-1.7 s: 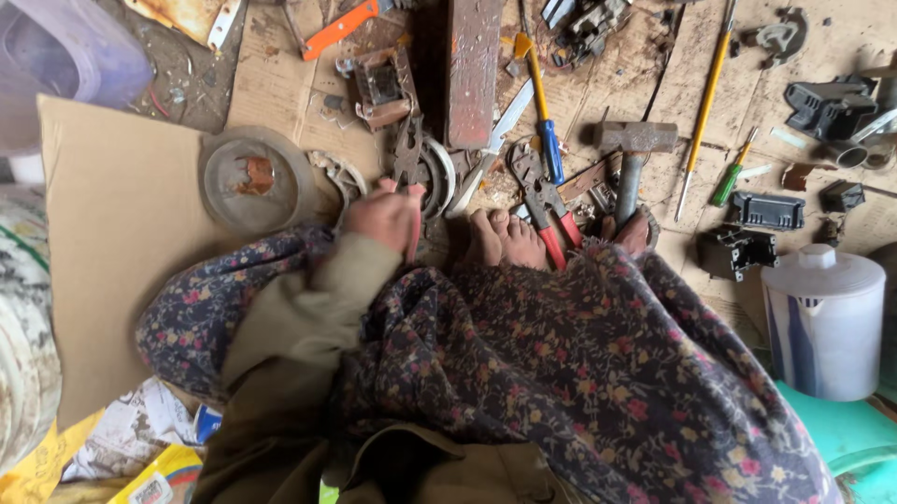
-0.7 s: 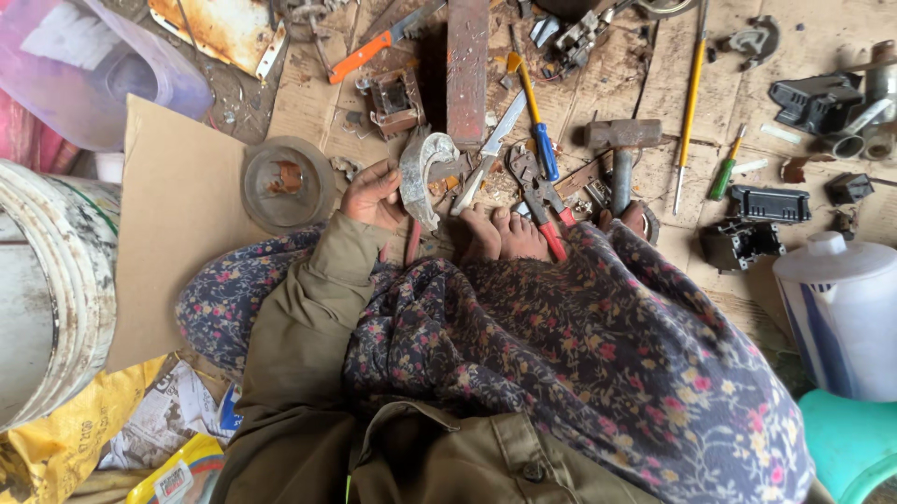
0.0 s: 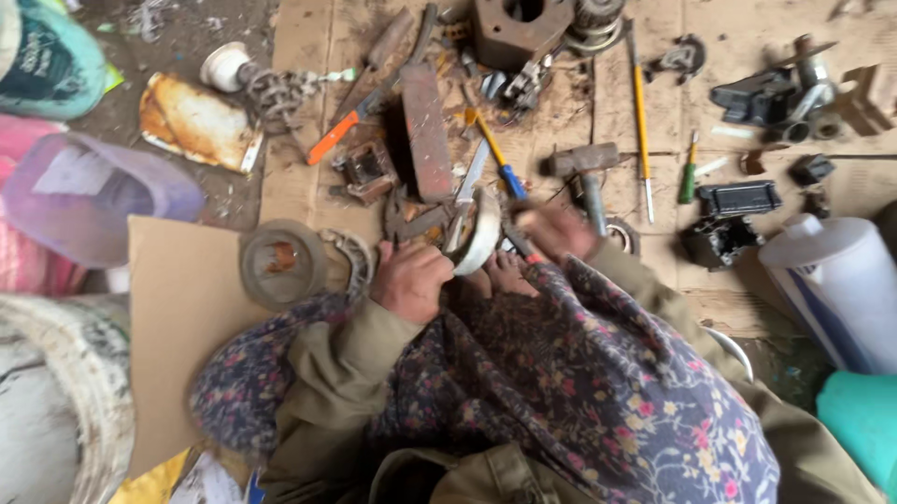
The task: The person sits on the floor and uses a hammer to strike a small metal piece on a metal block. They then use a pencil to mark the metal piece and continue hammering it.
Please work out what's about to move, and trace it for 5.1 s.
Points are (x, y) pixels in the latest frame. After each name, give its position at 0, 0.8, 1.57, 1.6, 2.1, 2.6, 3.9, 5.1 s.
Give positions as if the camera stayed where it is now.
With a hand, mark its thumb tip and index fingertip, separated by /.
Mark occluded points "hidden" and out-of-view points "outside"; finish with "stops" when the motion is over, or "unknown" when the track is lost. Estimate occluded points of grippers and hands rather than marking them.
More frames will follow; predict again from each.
curved metal brake shoe: (482, 231) (469, 211) (432, 215) (432, 215) (441, 225) (456, 210) (460, 204) (467, 232)
flat steel chisel: (425, 221) (425, 221) hidden hidden hidden hidden (406, 148) (421, 151)
pliers with faded pink handles: (395, 221) (395, 221) (400, 228) (399, 227) (397, 223) (393, 245) stops
left hand: (437, 275)/(436, 280) (450, 235)/(436, 232) (393, 241)/(388, 238) (395, 242)/(391, 239) (425, 233)/(415, 209) (433, 211)/(428, 202) (425, 156)/(420, 141) (438, 163)/(432, 146)
right hand: (527, 226)/(531, 201) (486, 229)/(491, 196) (449, 222)/(463, 202) (445, 223)/(459, 200) (436, 233)/(458, 208) (441, 225)/(460, 193) (449, 218)/(470, 198) (523, 213)/(538, 197)

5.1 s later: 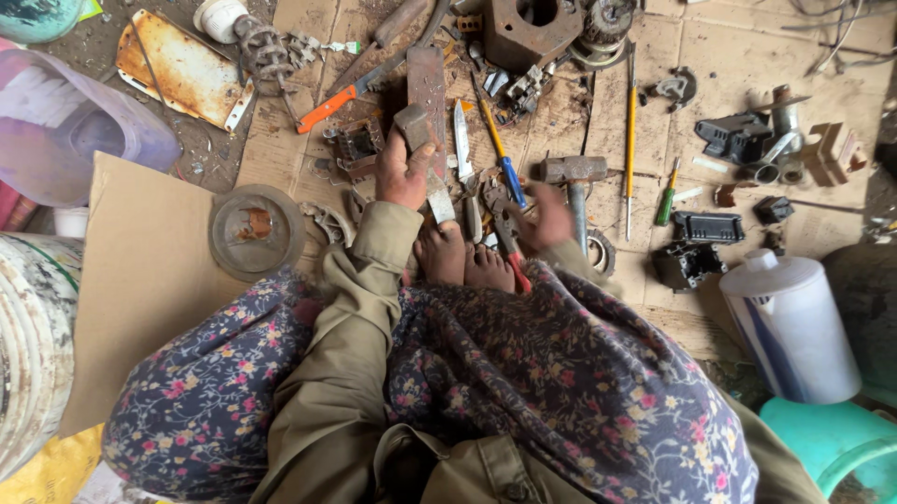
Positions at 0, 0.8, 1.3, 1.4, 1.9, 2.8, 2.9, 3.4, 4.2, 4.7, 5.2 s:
metal-handled hammer: (575, 192) outside (691, 75) outside (547, 122) (589, 219) stops
curved metal brake shoe: (440, 200) (440, 200) (440, 200) (440, 200) (440, 200) (440, 200) (486, 238) (493, 207) (490, 245) (436, 223) (436, 222)
flat steel chisel: (413, 127) (427, 161) (413, 175) (416, 177) (397, 177) (370, 175) (368, 176) (449, 207) (439, 218) (384, 195) (393, 152)
left hand: (430, 142)/(426, 123) (436, 166)/(432, 148) (432, 176)/(421, 154) (434, 180)/(424, 156) (422, 179)/(417, 162) (405, 178)/(401, 162) (403, 181)/(397, 165) (479, 227)/(462, 204) (466, 226)/(466, 227) (390, 191)/(393, 187) (411, 157)/(415, 150)
right hand: (506, 207)/(522, 195) outside (678, 269)/(671, 282) (887, 252)/(839, 255) (587, 264)/(581, 267) (544, 283)/(514, 275) (522, 289)/(494, 282) (490, 269)/(492, 223) (497, 241)/(496, 242) (432, 231)/(436, 213) (435, 225)/(446, 226)

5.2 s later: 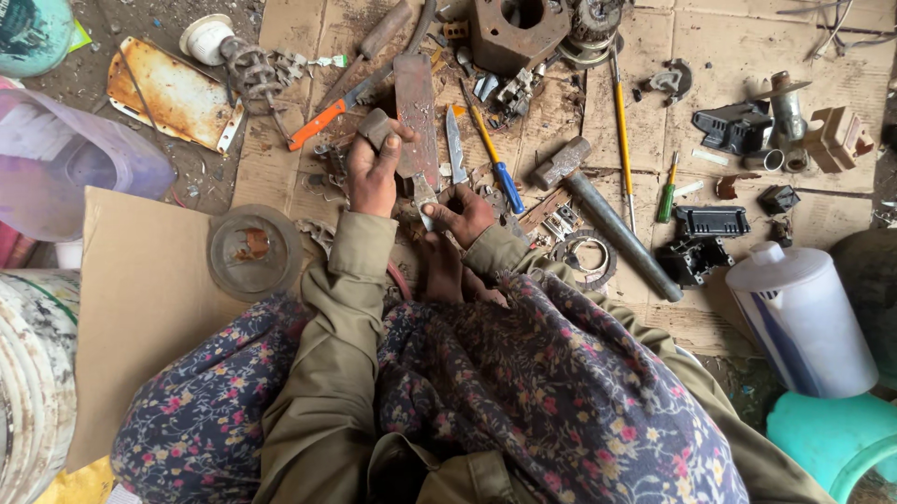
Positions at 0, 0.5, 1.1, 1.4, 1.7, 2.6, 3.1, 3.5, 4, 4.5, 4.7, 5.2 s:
metal-handled hammer: (582, 188) (582, 188) (581, 151) outside (492, 98) (515, 148) (542, 166) (552, 179) stops
flat steel chisel: (378, 132) (396, 125) (422, 130) (420, 138) (396, 136) (383, 153) (393, 156) (418, 139) (417, 119) (420, 129) (398, 122) (419, 121)
left hand: (396, 135)/(401, 128) (414, 136)/(412, 126) (437, 132)/(422, 108) (434, 142)/(428, 121) (423, 142)/(413, 120) (405, 154)/(389, 127) (416, 161)/(405, 140) (435, 155)/(425, 123) (441, 135)/(438, 116) (433, 144)/(429, 120) (420, 142)/(419, 125) (432, 142)/(431, 119)
right hand: (427, 207)/(439, 208) (509, 201)/(528, 184) (626, 202)/(637, 199) (748, 93)/(709, 58) (540, 175)/(528, 178) (554, 215)/(564, 220) (520, 215)/(545, 190) (431, 229)/(455, 211) (406, 216)/(436, 212) (408, 217)/(434, 208) (407, 218)/(437, 212) (438, 217)/(457, 197)

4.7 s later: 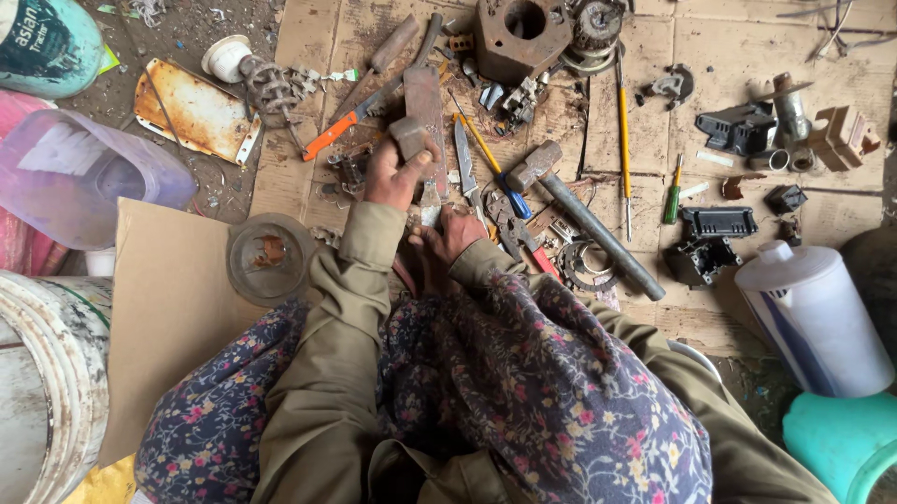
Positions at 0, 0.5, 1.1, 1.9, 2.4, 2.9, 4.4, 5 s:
metal-handled hammer: (555, 189) (555, 189) (564, 148) (640, 42) (547, 60) (518, 137) (584, 186) (584, 186)
curved metal brake shoe: (430, 207) (433, 213) (442, 216) (442, 216) (442, 216) (442, 216) hidden (552, 285)
flat steel chisel: (409, 139) (428, 137) (466, 144) (435, 146) (435, 152) (432, 155) (404, 201) (391, 210)
left hand: (430, 157)/(429, 141) (441, 156)/(440, 134) (457, 150)/(456, 133) (449, 155)/(446, 142) (452, 159)/(450, 148) (444, 165)/(444, 146) (412, 208)/(401, 193) (401, 216)/(392, 198)
right hand: (418, 229)/(446, 222) (448, 227)/(466, 208) (587, 189)/(583, 197) (605, 165)/(595, 176) (575, 162)/(563, 169) (539, 201)/(542, 209) (494, 196)/(473, 172) (541, 278)/(549, 272)

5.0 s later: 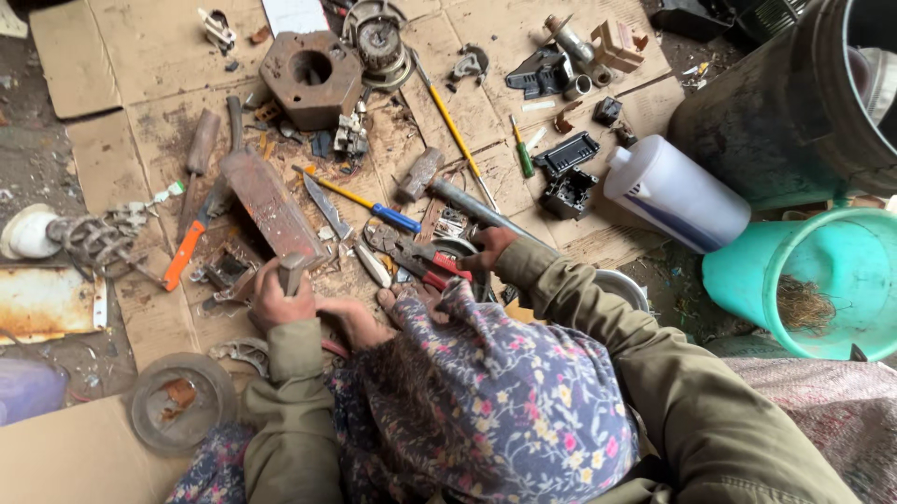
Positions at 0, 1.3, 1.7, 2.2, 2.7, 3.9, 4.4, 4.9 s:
curved metal brake shoe: (469, 262) hidden hidden (511, 30) stops
curved metal brake shoe: (373, 11) (373, 11) outside (486, 0) stops
flat steel chisel: (292, 273) (285, 166) (289, 165) (274, 157) (281, 156) (297, 303) (304, 301) (310, 294)
white and black electrical switch: (350, 136) (350, 136) (350, 136) (350, 136) (350, 136) (364, 157) (369, 157) (361, 165)
left hand: (305, 273)/(287, 261) (304, 166)/(292, 162) (310, 165)/(306, 170) (286, 162)/(298, 164) (292, 159)/(298, 163) (309, 312)/(314, 312) (315, 309)/(317, 306) (322, 303)/(320, 296)
right hand: (458, 261)/(465, 252) outside (409, 2)/outside (575, 112)/(556, 110) (466, 197)/(457, 183) (383, 168)/(373, 148) (392, 144)/(364, 158) (385, 143)/(367, 175)

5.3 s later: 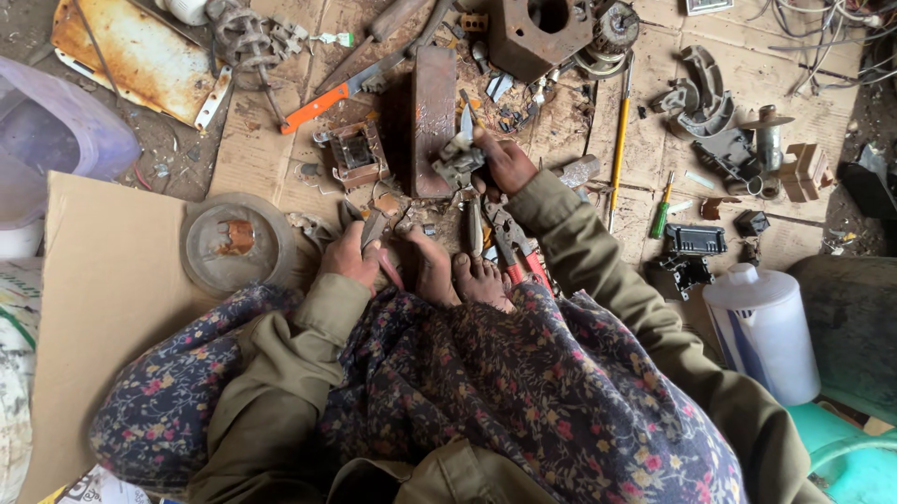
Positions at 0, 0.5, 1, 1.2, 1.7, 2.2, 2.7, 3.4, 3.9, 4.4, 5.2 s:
metal-handled hammer: (579, 179) (579, 179) (580, 189) (564, 211) (639, 143) (517, 116) (613, 65) (540, 174) (525, 216) (525, 216) (553, 183)
flat steel chisel: (371, 230) (378, 234) (379, 212) (376, 201) (364, 191) (367, 183) (368, 198) (352, 231) stops
white and black electrical switch: (457, 158) (435, 152) (435, 152) (435, 152) (435, 152) (435, 152) (435, 152) (435, 152) hidden hidden (441, 154)
left hand: (376, 242)/(371, 233) (380, 247)/(374, 237) (381, 232)/(372, 210) (380, 216)/(368, 190) (372, 204)/(362, 183) (371, 202)/(355, 176) (366, 214)/(355, 189) (436, 180)/(430, 180) (345, 108)/(331, 102) unknown
right hand: (484, 125)/(465, 163) (487, 133)/(480, 149) (547, 231)/(563, 213) (432, 235)/(429, 205) (590, 252)/(598, 209) (545, 214)/(552, 193) (607, 244)/(624, 206) (547, 251)/(550, 235) (570, 278)/(569, 268) (848, 409)/(870, 408) (549, 242)/(548, 236)

